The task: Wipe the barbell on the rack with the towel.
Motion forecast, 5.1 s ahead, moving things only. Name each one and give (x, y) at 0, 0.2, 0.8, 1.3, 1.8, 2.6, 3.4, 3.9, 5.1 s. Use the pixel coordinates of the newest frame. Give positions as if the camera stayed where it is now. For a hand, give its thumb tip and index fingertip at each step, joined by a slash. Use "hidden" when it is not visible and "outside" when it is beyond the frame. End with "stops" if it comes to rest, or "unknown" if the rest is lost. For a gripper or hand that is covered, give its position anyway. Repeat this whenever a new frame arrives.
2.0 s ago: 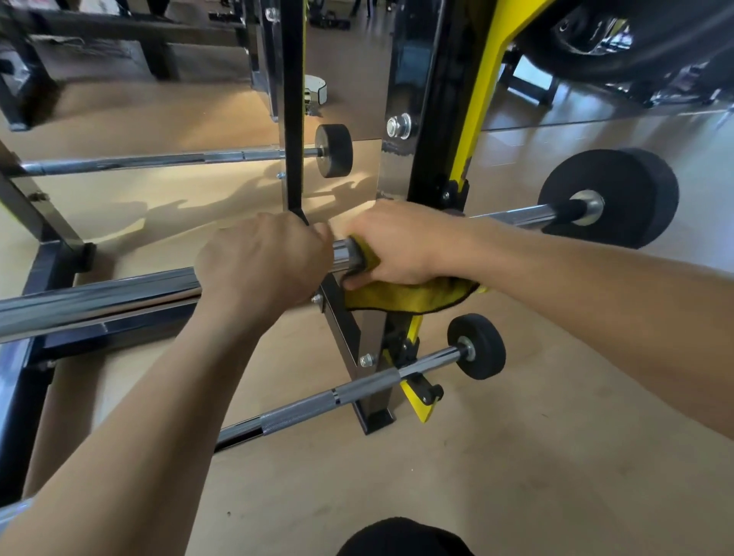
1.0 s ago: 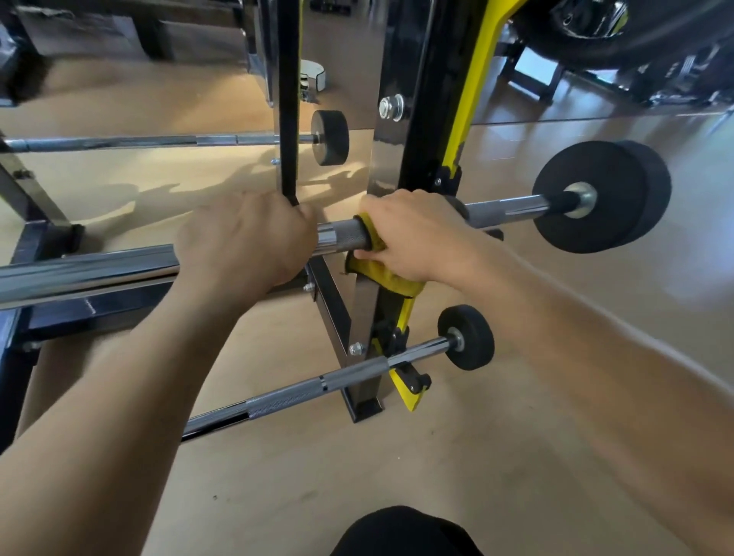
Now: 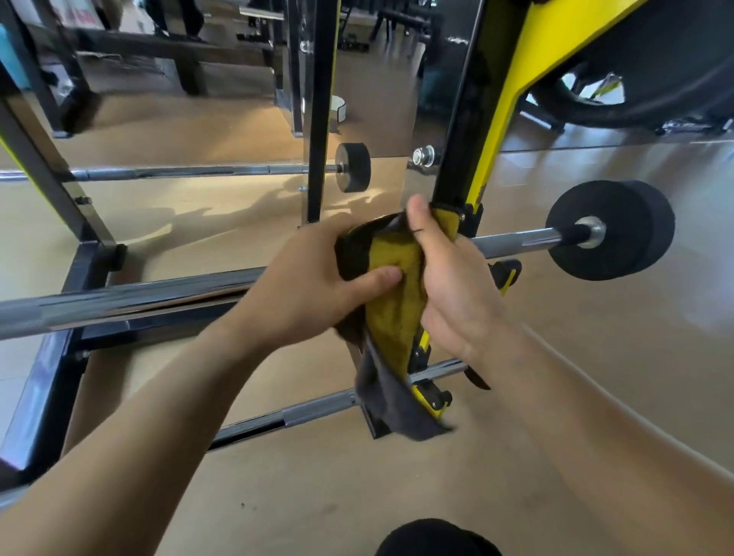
yellow and grey towel: (393, 312) (329, 313) outside outside outside outside outside outside outside
left hand: (406, 270)/(402, 236) (395, 234)/(380, 237) outside outside outside outside outside outside outside
right hand: (409, 207)/(381, 225) (377, 228)/(377, 212) outside outside outside outside outside outside outside

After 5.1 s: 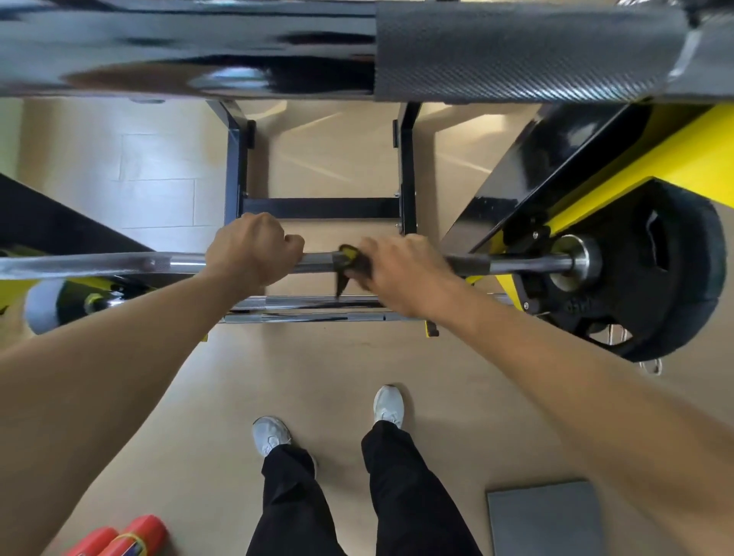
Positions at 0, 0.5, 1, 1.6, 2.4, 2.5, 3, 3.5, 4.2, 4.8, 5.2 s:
yellow and grey towel: (351, 264) (364, 285) (448, 271) (350, 267) (82, 267) (87, 284) (22, 278) (94, 286) (146, 275) (55, 281) (157, 277)
left hand: (294, 235)/(273, 262) (291, 235)/(273, 259) (289, 231)/(269, 257) (288, 228)/(275, 254) (95, 299)/(88, 298) (82, 315)/(65, 312) outside outside outside outside outside
right hand: (346, 262)/(365, 258) (336, 235)/(339, 231) (448, 269)/(462, 258) (336, 233)/(357, 244) (95, 294)/(81, 215) (105, 306)/(112, 245) (35, 281)/(32, 256) (54, 272)/(99, 270) (127, 277)/(153, 265) (56, 303)/(56, 263) (167, 288)/(161, 278)

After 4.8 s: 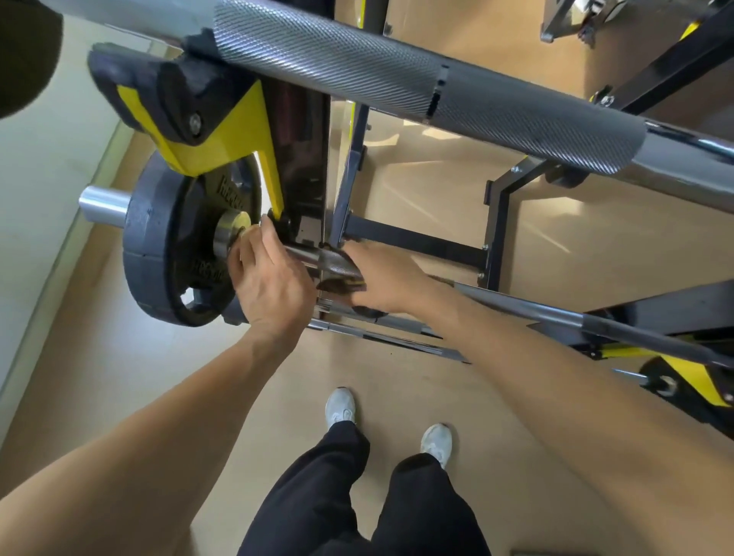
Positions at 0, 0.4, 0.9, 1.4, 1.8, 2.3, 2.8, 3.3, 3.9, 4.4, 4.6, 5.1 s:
yellow and grey towel: (342, 279) (426, 297) (358, 282) (297, 251) (425, 281) (550, 370) outside (527, 181) (362, 139) (501, 132) (467, 144) (398, 87)
left hand: (281, 255)/(259, 221) (286, 252)/(260, 221) (285, 254)/(260, 221) (292, 262)/(261, 221) (303, 269)/(265, 223) (514, 335)/(524, 323) (647, 286)/(606, 288) (478, 153)/(463, 218) outside outside/(163, 4) outside (139, 44)/(141, 17)
right hand: (340, 299)/(343, 263) (432, 308)/(432, 299) (365, 292)/(365, 266) (314, 264)/(307, 244) (440, 312)/(443, 278) (576, 366)/(549, 303) outside (576, 54)/outside (328, 120)/(362, 90) (462, 163)/(509, 108) (447, 151)/(481, 110) (407, 123)/(420, 62)

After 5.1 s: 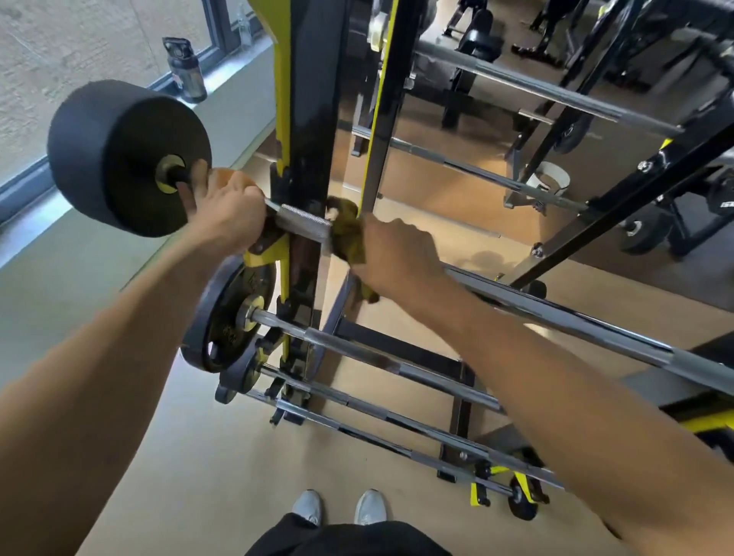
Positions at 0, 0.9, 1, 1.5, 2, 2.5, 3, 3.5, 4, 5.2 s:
yellow and grey towel: (349, 241) (362, 251) (392, 261) (296, 219) (531, 295) (682, 389) (732, 383) (663, 405) (729, 386) (707, 417)
left hand: (241, 213)/(243, 201) (256, 197)/(260, 200) (258, 198)/(262, 199) (265, 195)/(246, 183) (499, 261)/(493, 259) (625, 319)/(615, 340) (627, 311)/(603, 342) (634, 310)/(610, 344) (636, 311)/(606, 347) (648, 315)/(612, 348)
right hand: (352, 255)/(359, 232) (362, 254)/(369, 246) (392, 276)/(402, 260) (317, 225)/(313, 216) (503, 305)/(513, 282) (644, 381)/(663, 355) outside (624, 385)/(650, 346) outside (633, 361)/(654, 345)

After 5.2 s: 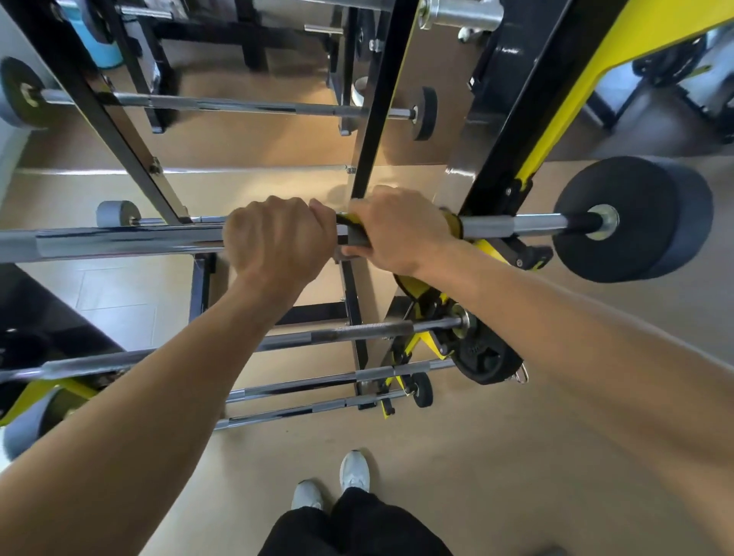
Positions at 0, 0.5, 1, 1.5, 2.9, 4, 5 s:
yellow and grey towel: (415, 269) (414, 237) (560, 461) (654, 383) (484, 56) outside (393, 4)
left hand: (312, 195)/(291, 244) (325, 229)/(316, 217) (546, 431)/(524, 405) (662, 390)/(635, 376) (477, 61)/(471, 63) outside outside
right hand: (339, 247)/(358, 222) (349, 246)/(343, 211) (559, 383)/(534, 390) (669, 390)/(669, 374) (481, 35)/(478, 28) outside (394, 3)/(390, 6)

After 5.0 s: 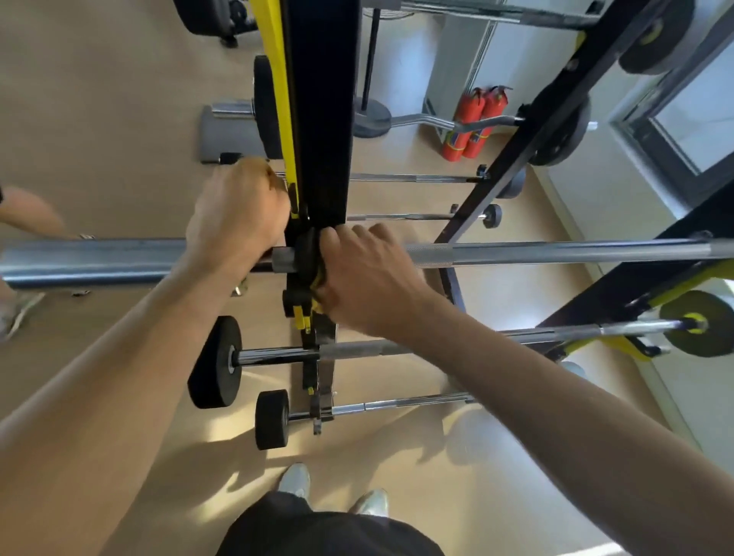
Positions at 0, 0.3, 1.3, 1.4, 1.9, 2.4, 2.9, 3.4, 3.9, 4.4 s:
yellow and grey towel: (314, 264) (408, 260) (364, 272) (419, 265) (346, 283) (326, 285) (465, 343) outside (714, 264) outside
left hand: (265, 177)/(278, 196) (267, 181)/(275, 198) (255, 179)/(270, 200) (254, 178)/(271, 203) (272, 176)/(277, 192) (273, 192)/(271, 233) (447, 232)/(456, 212) outside (655, 220)/(624, 240) (631, 223)/(620, 246)
right hand: (307, 284)/(322, 256) (412, 263)/(427, 259) (376, 285)/(377, 252) (430, 284)/(429, 252) (354, 294)/(345, 247) (316, 271)/(317, 243) (502, 328)/(469, 288) outside (724, 228)/(687, 228) outside

